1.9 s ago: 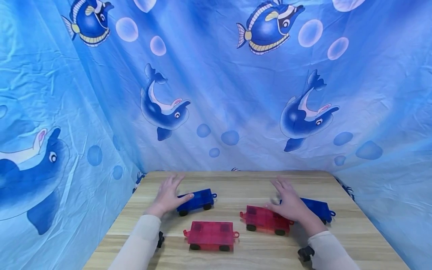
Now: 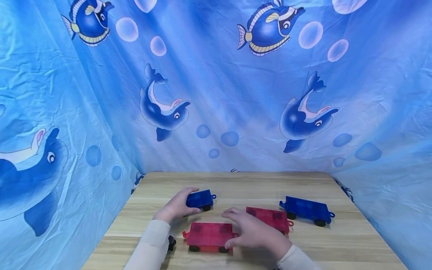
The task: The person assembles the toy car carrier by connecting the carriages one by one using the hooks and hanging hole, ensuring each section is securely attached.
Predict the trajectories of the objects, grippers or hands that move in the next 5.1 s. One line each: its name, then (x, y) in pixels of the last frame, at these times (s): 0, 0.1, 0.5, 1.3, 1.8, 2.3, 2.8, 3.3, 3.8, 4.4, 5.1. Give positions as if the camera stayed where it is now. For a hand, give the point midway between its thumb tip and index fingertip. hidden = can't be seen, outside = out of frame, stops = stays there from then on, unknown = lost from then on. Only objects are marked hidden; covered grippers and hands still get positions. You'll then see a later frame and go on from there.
blue toy carriage: (194, 201) (194, 201) (194, 201) (191, 203) (186, 202) (180, 205) (179, 204) (177, 204) (177, 207) (177, 210) (178, 212)
red toy carriage: (211, 236) (211, 236) (210, 236) (211, 236) (214, 234) (214, 230) (215, 225) (218, 217) (220, 214) stops
left hand: (195, 201) (196, 201) (195, 202) (190, 204) (185, 204) (178, 206) (176, 205) (174, 206) (175, 209) (176, 212) (177, 214)
right hand: (217, 231) (217, 235) (218, 240) (219, 240) (220, 239) (220, 234) (222, 228) (224, 222) stops

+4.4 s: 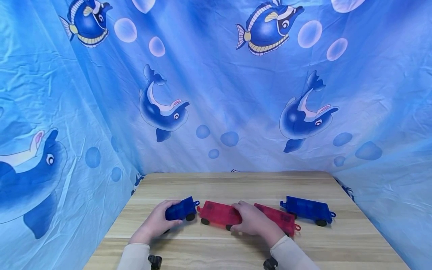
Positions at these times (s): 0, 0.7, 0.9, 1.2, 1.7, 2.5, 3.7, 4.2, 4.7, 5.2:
blue toy carriage: (178, 211) (178, 213) (178, 214) (178, 212) (178, 212) (176, 215) (172, 216) (170, 216) (166, 217) (166, 216)
red toy carriage: (221, 214) (221, 214) (221, 214) (221, 215) (221, 215) (221, 216) (218, 217) (215, 217) stops
left hand: (177, 213) (177, 215) (177, 216) (177, 214) (176, 214) (175, 217) (171, 219) (169, 219) (165, 219) unknown
right hand: (227, 220) (227, 220) (227, 220) (227, 220) (227, 220) (227, 221) (226, 221) (241, 216) (264, 217) (268, 222)

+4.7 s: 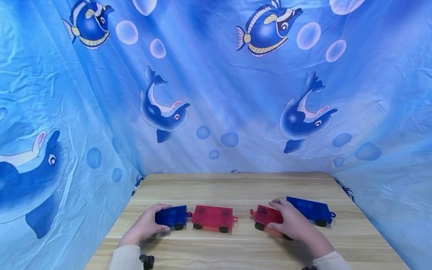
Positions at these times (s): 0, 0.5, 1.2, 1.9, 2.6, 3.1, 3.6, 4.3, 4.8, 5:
blue toy carriage: (167, 217) (166, 216) (166, 216) (165, 216) (165, 216) (165, 216) (162, 217) (158, 217) stops
red toy carriage: (213, 218) (213, 218) (211, 217) (211, 217) (211, 217) (211, 217) (209, 216) (205, 213) stops
red toy carriage: (274, 220) (274, 219) (273, 220) (271, 220) (267, 218) (260, 215) (257, 213) (255, 214) (253, 216) (251, 216)
right hand: (264, 217) (268, 222) (267, 222) (264, 221) (260, 221) (253, 218) (250, 216) (248, 217) (245, 219) (244, 219)

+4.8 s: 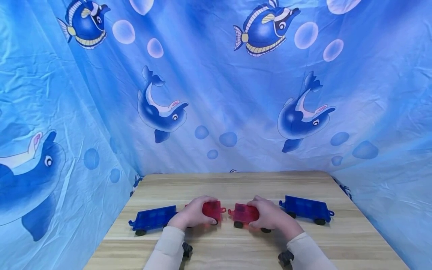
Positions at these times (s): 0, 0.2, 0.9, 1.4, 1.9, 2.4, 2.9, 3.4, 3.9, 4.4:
right hand: (244, 218) (242, 219) (239, 219) (239, 219) (239, 219) (239, 219) (238, 219) (240, 217) (256, 211) (275, 209)

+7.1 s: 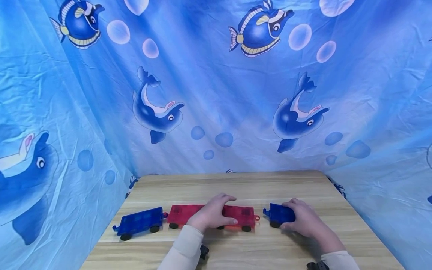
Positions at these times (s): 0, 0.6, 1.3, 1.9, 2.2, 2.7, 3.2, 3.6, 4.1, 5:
blue toy carriage: (289, 216) (286, 217) (285, 217) (282, 219) (280, 220) (278, 221) (278, 221) (278, 221) (278, 221) (282, 218)
left hand: (234, 212) (238, 220) (236, 218) (232, 217) (232, 217) (234, 218) (234, 219) (234, 221) (234, 221) (216, 216)
right hand: (279, 218) (277, 219) (275, 219) (272, 221) (270, 222) (267, 224) (267, 224) (267, 224) (267, 224) (272, 220)

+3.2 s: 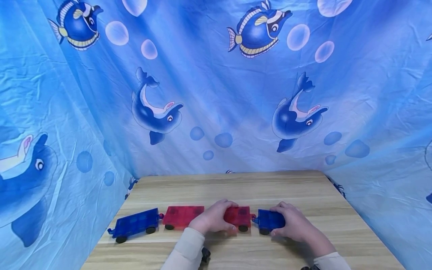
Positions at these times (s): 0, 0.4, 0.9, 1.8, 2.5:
blue toy carriage: (136, 224) (135, 224) (136, 224) (140, 222) (147, 222)
red toy carriage: (184, 217) (183, 217) (183, 217) (187, 216) (196, 218)
red toy carriage: (231, 217) (230, 217) (230, 217) (235, 217) (243, 216)
blue toy carriage: (278, 221) (278, 221) (278, 221) (282, 218) (289, 218)
left hand: (234, 220) (234, 221) (233, 222) (216, 217) (189, 218)
right hand: (267, 224) (267, 224) (266, 224) (272, 220) (280, 220)

